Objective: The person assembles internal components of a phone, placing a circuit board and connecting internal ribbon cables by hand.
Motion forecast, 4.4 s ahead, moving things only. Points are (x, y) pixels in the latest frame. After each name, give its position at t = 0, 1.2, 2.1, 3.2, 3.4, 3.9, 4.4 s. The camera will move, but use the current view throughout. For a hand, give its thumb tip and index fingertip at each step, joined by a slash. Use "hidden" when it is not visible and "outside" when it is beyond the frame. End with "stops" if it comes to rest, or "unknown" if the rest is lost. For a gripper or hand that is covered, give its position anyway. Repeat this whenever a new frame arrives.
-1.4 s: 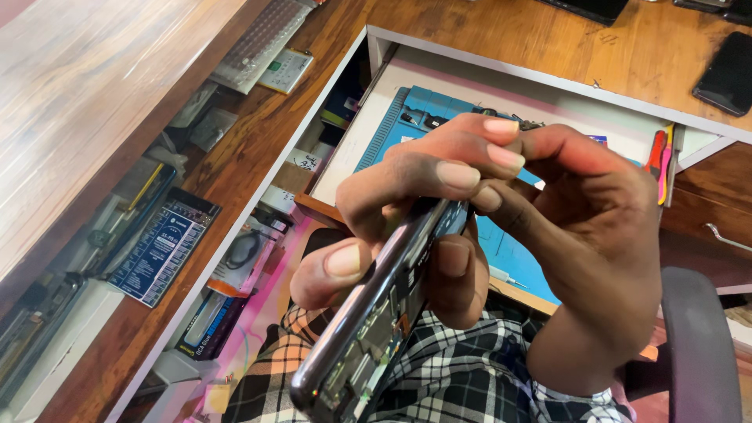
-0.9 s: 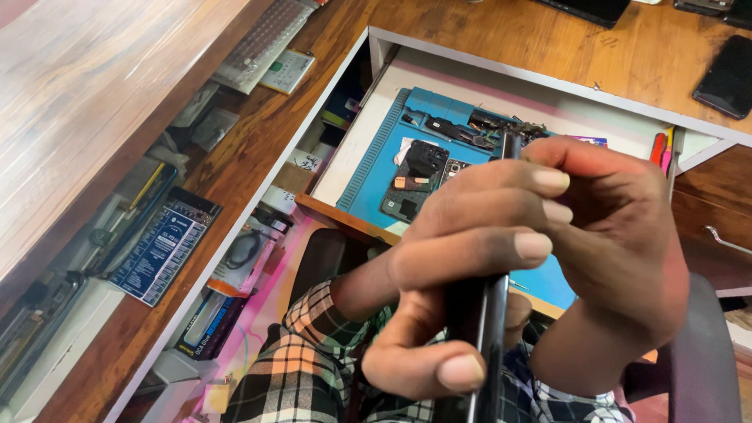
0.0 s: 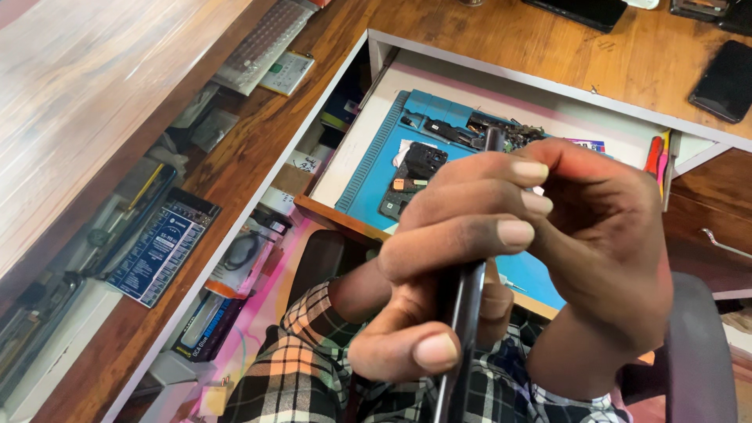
opened Samsung phone: (466, 291) (412, 138) (504, 113) (548, 135) (539, 137) (503, 123) (483, 114)
black ribbon cable: hidden (519, 163) (599, 155) (713, 132) outside (711, 91) (678, 99)
left hand: (515, 308)/(439, 339) (496, 157)/(471, 65) (530, 126)/(503, 66) (529, 107)/(551, 69) (518, 119)/(547, 80) (463, 65)/(517, 48) (430, 41)/(510, 35)
right hand: (504, 211)/(504, 176) (529, 231)/(585, 160) (568, 131)/(595, 106) (723, 175)/(662, 171) (749, 183)/(667, 178) (719, 214)/(710, 121) (687, 116)/(680, 93)

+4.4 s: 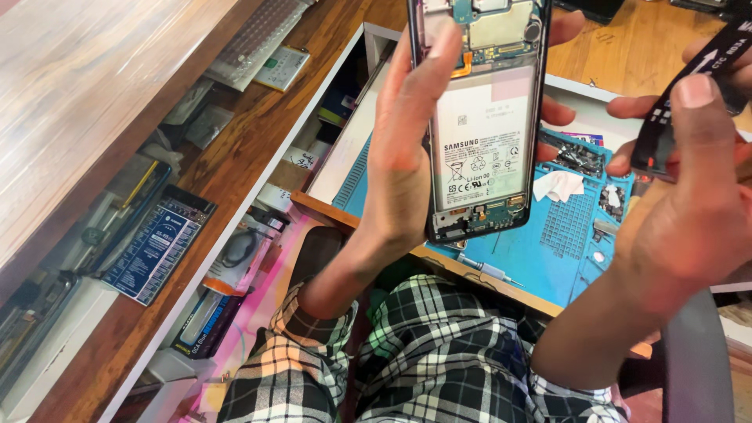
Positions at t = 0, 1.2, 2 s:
opened Samsung phone: (482, 106) (445, 98) (467, 122)
black ribbon cable: (681, 89) (611, 131) (514, 234)
left hand: (428, 30)/(510, 24) (341, 43)/(463, 34) (401, 77)/(498, 81)
right hand: (690, 107)/(683, 85) (630, 113)/(652, 85) (586, 172)/(577, 144)

